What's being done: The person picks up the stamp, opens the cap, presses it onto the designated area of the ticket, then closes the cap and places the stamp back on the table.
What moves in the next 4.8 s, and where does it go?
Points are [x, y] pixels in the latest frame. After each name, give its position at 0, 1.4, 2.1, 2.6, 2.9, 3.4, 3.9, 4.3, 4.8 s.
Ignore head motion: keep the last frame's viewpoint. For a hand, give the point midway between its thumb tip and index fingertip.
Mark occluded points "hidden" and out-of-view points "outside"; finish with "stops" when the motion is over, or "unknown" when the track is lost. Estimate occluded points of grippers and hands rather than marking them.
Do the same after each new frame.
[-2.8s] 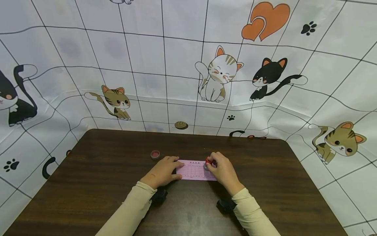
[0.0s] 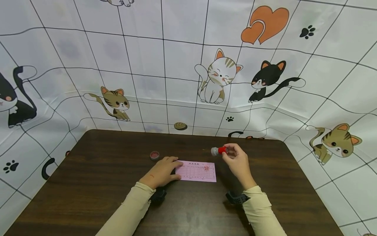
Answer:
red and grey stamp: [220, 151] [219, 151] [218, 152] [216, 152] [215, 151] [214, 151] [211, 152] [208, 153] [205, 154]
round grey stamp cap: [154, 155] [154, 155] [154, 155] [158, 152] [161, 151] [168, 151] [174, 152] [177, 153] [180, 154]
left hand: [180, 169] [154, 152] [154, 155] [158, 153] [161, 151] [169, 150] [174, 153] [177, 154] [180, 154]
right hand: [221, 150] [221, 150] [221, 150] [219, 151] [218, 150] [216, 151] [212, 151] [209, 152] [207, 153]

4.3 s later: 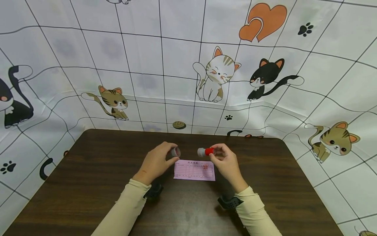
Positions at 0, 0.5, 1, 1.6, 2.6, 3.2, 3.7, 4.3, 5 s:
red and grey stamp: [206, 151] [203, 153] [201, 153] [198, 154] [194, 157] stops
round grey stamp cap: [176, 152] [179, 153] [181, 154] [183, 156] [184, 157] stops
left hand: [176, 153] [179, 153] [181, 154] [182, 157] [184, 158] stops
right hand: [208, 151] [205, 152] [204, 153] [199, 154] [195, 157] stops

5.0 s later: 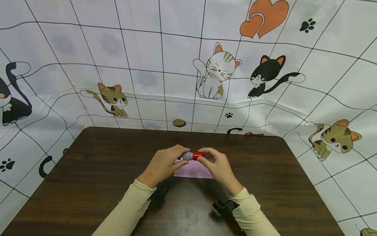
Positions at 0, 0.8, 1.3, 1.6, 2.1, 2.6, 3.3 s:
red and grey stamp: [196, 156] [197, 157] [209, 150] [215, 149] [219, 151] [226, 151] [227, 151]
round grey stamp cap: [186, 156] [188, 157] [201, 150] [207, 151] [212, 153] [222, 155] [224, 156]
left hand: [187, 156] [188, 157] [180, 160] [179, 164] [178, 168] stops
right hand: [195, 156] [197, 156] [208, 148] [214, 148] [218, 148] [225, 148] [224, 148]

